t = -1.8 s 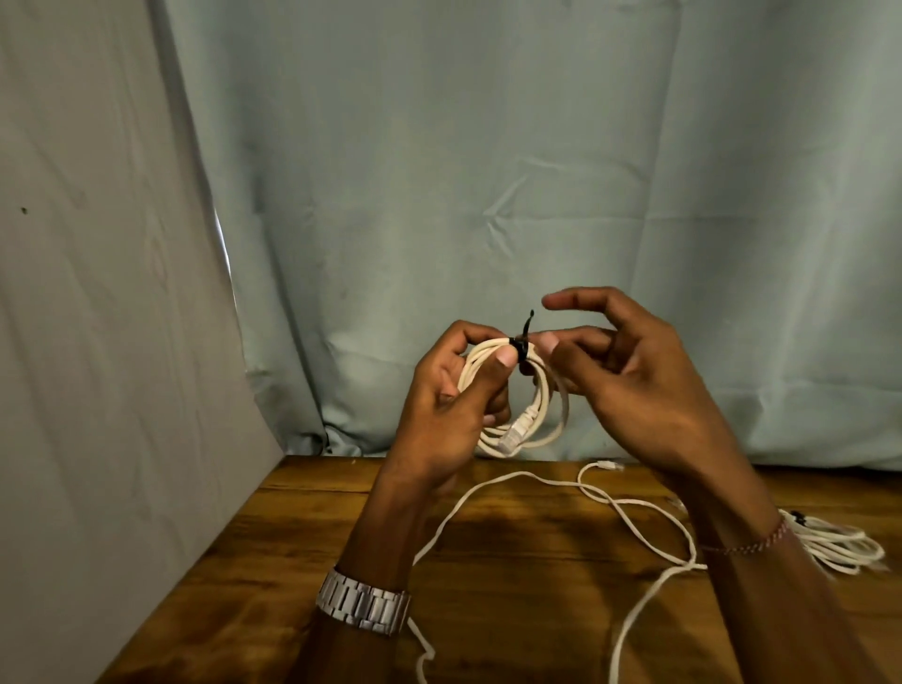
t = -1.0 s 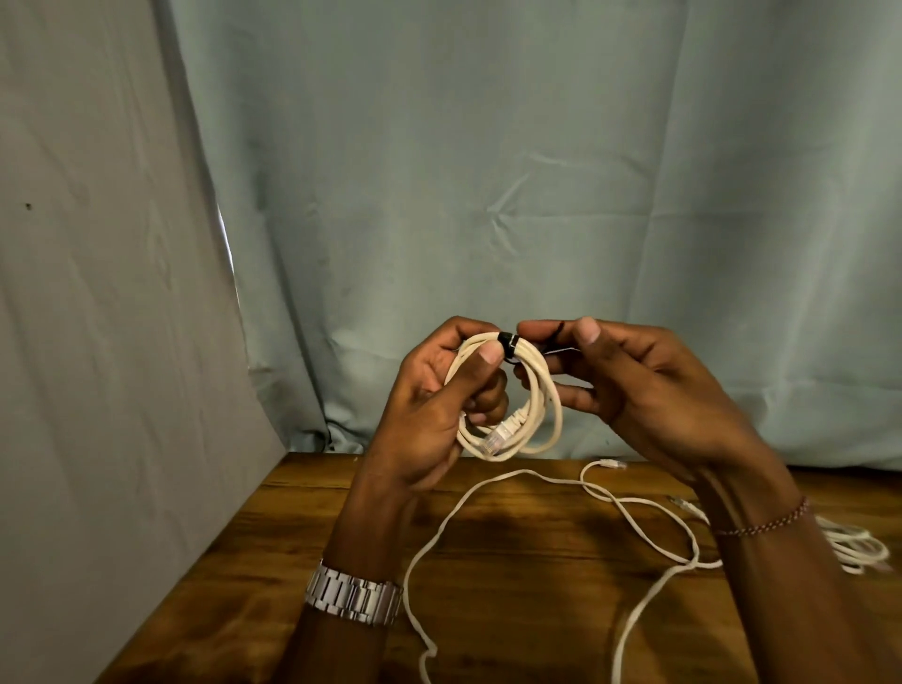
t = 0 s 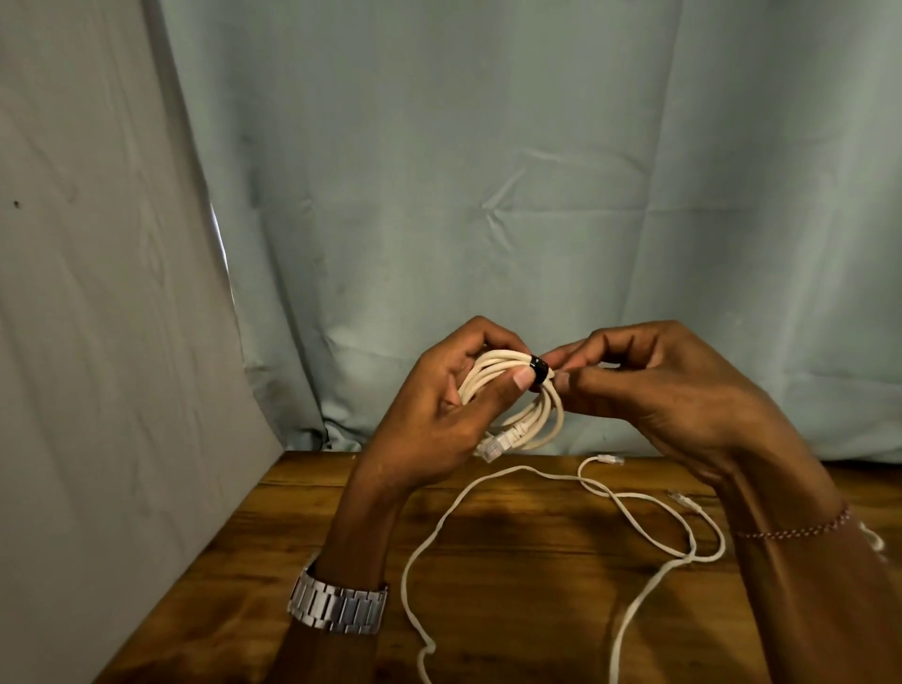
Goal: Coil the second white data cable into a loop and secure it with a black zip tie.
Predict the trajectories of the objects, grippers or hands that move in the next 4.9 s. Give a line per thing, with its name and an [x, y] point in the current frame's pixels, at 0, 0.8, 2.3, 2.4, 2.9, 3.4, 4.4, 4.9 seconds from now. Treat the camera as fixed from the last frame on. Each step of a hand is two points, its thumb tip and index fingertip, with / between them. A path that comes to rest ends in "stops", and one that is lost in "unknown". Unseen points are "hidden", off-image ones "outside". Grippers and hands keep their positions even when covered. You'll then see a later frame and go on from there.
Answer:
white data cable: [510, 402] [509, 397] [514, 409] [517, 409] [503, 385] [498, 377] [499, 377] [509, 367]
black zip tie: [538, 371] [537, 366] [531, 365] [531, 365] [522, 349] [514, 333] [509, 337] [517, 327]
left hand: [532, 371]/[530, 360] [531, 365]/[527, 352] [524, 367]/[521, 361] [526, 370]/[523, 362] [509, 352]/[504, 340] [505, 348]/[498, 332] [495, 336]/[515, 321] [490, 331]/[516, 312]
right hand: [559, 387]/[555, 389] [561, 379]/[551, 368] [547, 366]/[539, 365] [546, 366]/[542, 361] [515, 347]/[513, 329] [512, 343]/[518, 328] [505, 356]/[508, 336] [506, 350]/[505, 341]

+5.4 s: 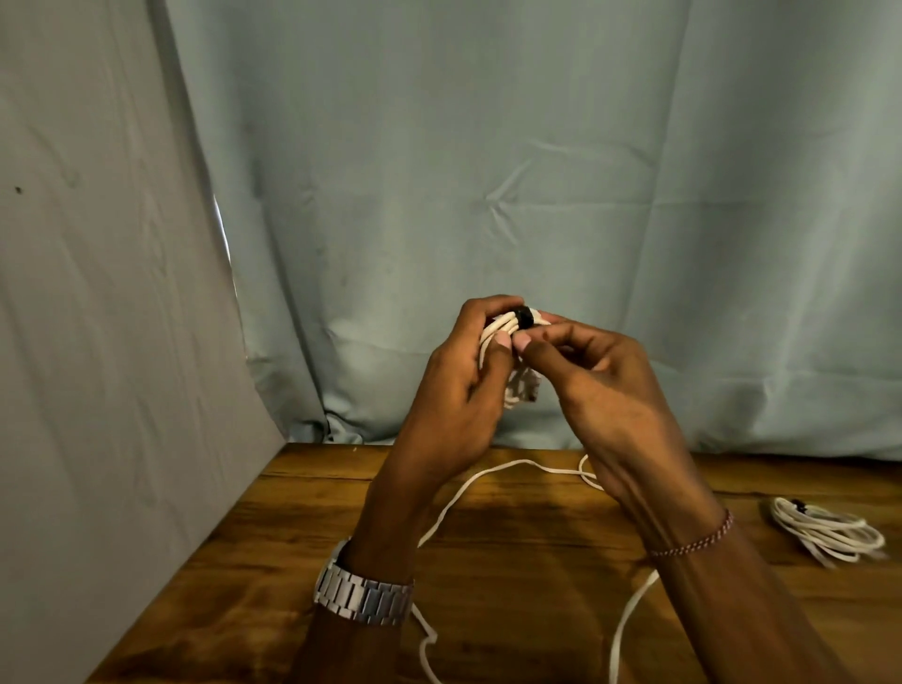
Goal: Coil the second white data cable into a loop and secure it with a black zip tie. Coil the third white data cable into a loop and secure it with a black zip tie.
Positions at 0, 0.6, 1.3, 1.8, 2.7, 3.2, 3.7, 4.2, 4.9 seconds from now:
white data cable: [513, 355] [520, 354] [528, 355] [535, 356] [518, 358] [526, 349] [679, 400] [862, 560] [821, 608]
black zip tie: [524, 317] [492, 351] [507, 355] [515, 352] [485, 328] [501, 312] [672, 359] [866, 535] [867, 589]
left hand: [503, 333]/[522, 302] [504, 378]/[505, 340] [510, 381]/[518, 342] [522, 377]/[529, 342] [486, 352]/[482, 332] [498, 356]/[497, 336] [654, 402]/[655, 381] [796, 543]/[774, 523] [681, 530]/[680, 542]
right hand: [515, 336]/[510, 344] [500, 367]/[497, 374] [509, 358]/[510, 377] [522, 354]/[521, 380] [541, 360]/[532, 319] [568, 348]/[552, 333] [721, 421]/[711, 394] outside [817, 593]/[838, 560]

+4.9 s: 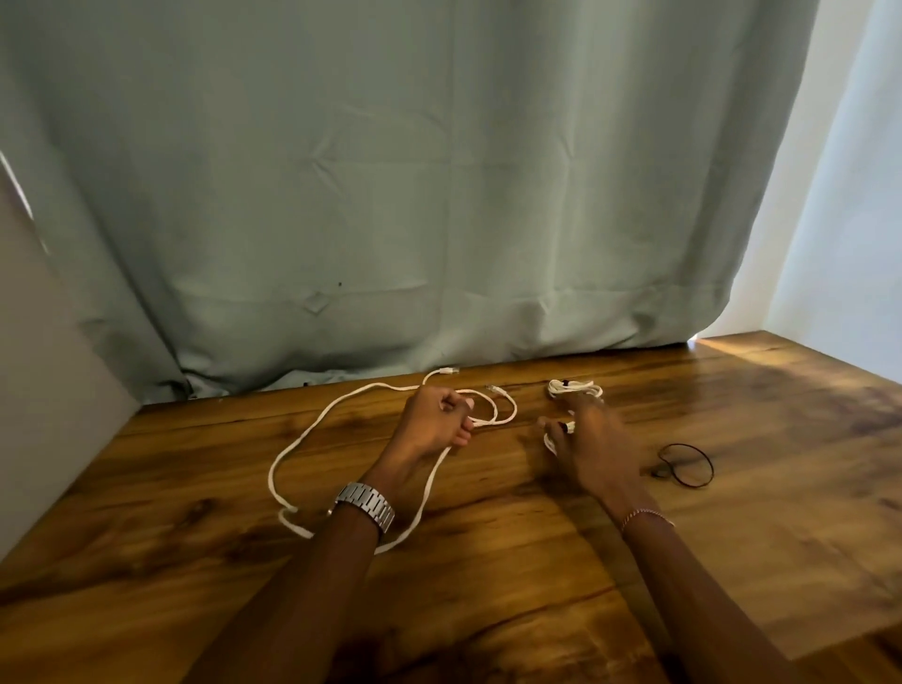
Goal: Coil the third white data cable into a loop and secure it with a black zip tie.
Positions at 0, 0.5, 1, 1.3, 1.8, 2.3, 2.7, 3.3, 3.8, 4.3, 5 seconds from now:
black zip tie: [560, 408] [556, 427] stops
white data cable: [395, 388] [367, 484] [348, 275] [350, 251] [329, 290] [324, 283] [358, 257] [335, 271] [357, 262] [344, 255] [317, 341]
left hand: [469, 402]/[470, 411] [394, 391]/[391, 426] [308, 291]/[328, 320] [310, 287]/[327, 313] [308, 286]/[329, 321] [300, 279]/[316, 313] [309, 278]/[309, 315] [296, 272]/[299, 309] [298, 276]/[305, 306] [303, 268]/[304, 295] [277, 254]/[287, 288]
right hand: [541, 421]/[556, 401] [369, 482]/[358, 485] [359, 254]/[357, 255] [370, 216]/[368, 218] [342, 270]/[319, 257] [336, 278]/[305, 214] [382, 198]/[377, 183] [346, 256]/[334, 236] [378, 248]/[388, 186] [355, 228]/[340, 214] [298, 264]/[285, 259]

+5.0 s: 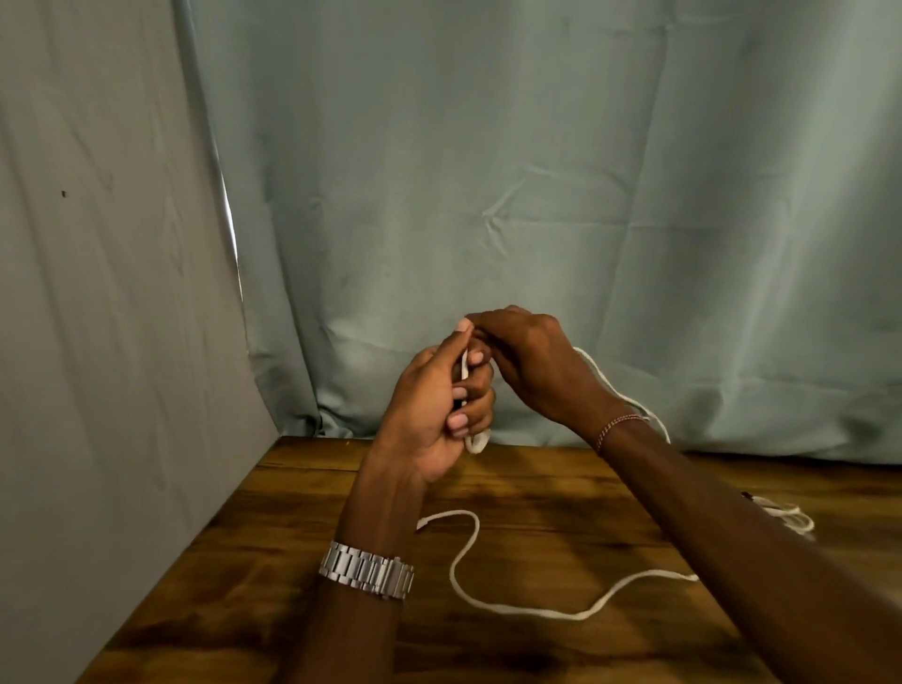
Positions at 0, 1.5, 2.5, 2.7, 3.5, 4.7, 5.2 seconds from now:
white data cable: [472, 409] [454, 398] [486, 391] [489, 392] [457, 402] [496, 403] [462, 399]
left hand: [469, 323]/[481, 365] [488, 348]/[486, 284] [485, 341]/[515, 382] [481, 337]/[528, 417] [487, 360]/[513, 329] [499, 343]/[551, 416] [476, 339]/[505, 334]
right hand: [479, 332]/[464, 323] [456, 440]/[454, 442] [535, 356]/[522, 338] [553, 333]/[540, 307] [473, 432]/[471, 433] [541, 344]/[537, 324] [481, 409]/[461, 426]

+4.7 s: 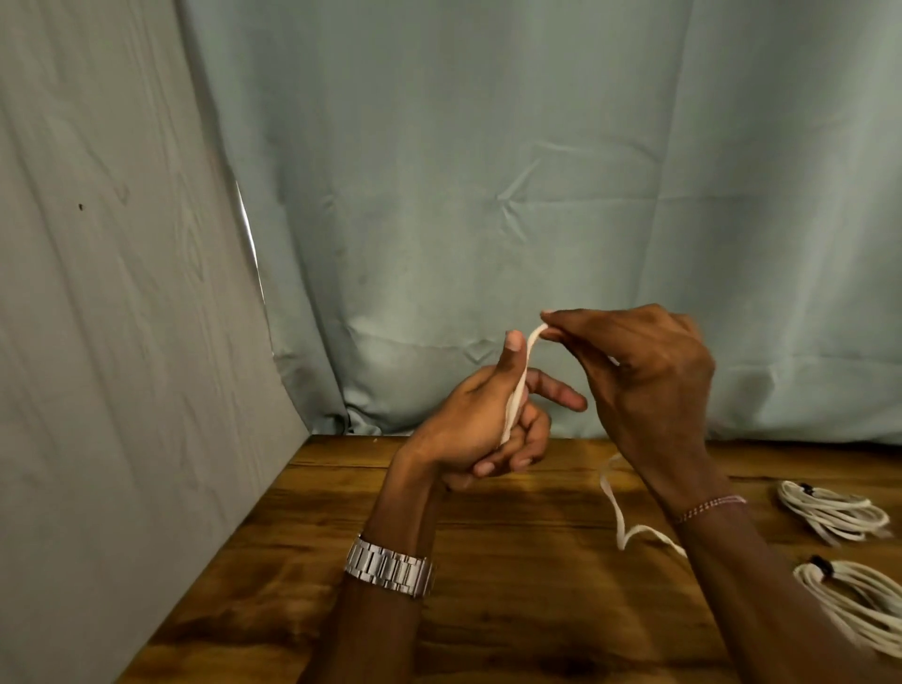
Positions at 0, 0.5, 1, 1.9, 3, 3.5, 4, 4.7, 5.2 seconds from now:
white data cable: [516, 395] [481, 392] [479, 405] [506, 413] [489, 396] [502, 373] [508, 375] [456, 361] [454, 366]
left hand: [515, 331]/[576, 406] [492, 328]/[524, 321] [471, 327]/[463, 314] [521, 347]/[544, 428] [498, 344]/[485, 304] [520, 332]/[540, 397] [543, 344]/[503, 406] [481, 330]/[472, 279] [485, 351]/[473, 315]
right hand: [562, 330]/[556, 308] [502, 402]/[481, 420] [495, 505]/[501, 487] [538, 355]/[538, 338] [533, 438]/[521, 447] [536, 391]/[524, 366] [549, 344]/[529, 321] [482, 459]/[496, 475] [531, 400]/[517, 386]

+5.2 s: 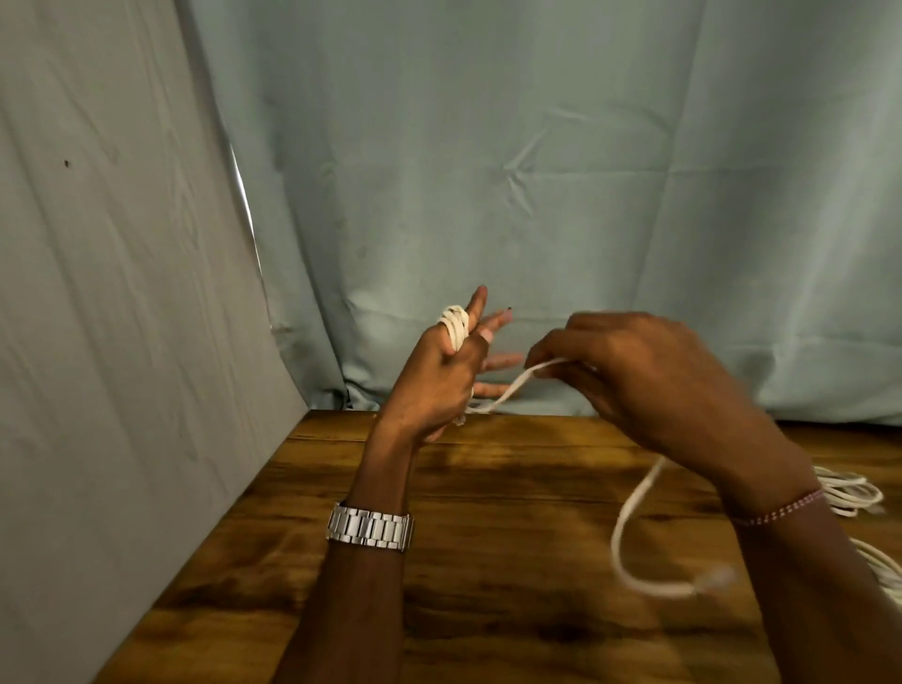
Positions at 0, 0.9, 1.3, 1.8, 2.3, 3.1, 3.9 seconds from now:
white data cable: [458, 338] [550, 355] [530, 360] [477, 353] [466, 357] [538, 369] [499, 334]
left hand: [490, 324]/[478, 287] [592, 335]/[544, 401] [506, 309]/[496, 353] [484, 299]/[495, 286] [474, 313]/[466, 297] [529, 301]/[552, 393] [513, 289]/[491, 357]
right hand: [538, 372]/[523, 358] [537, 379]/[545, 355] [520, 411]/[520, 398] [506, 426]/[522, 439] [516, 434]/[539, 463] [582, 306]/[562, 285] [533, 313]/[515, 351]

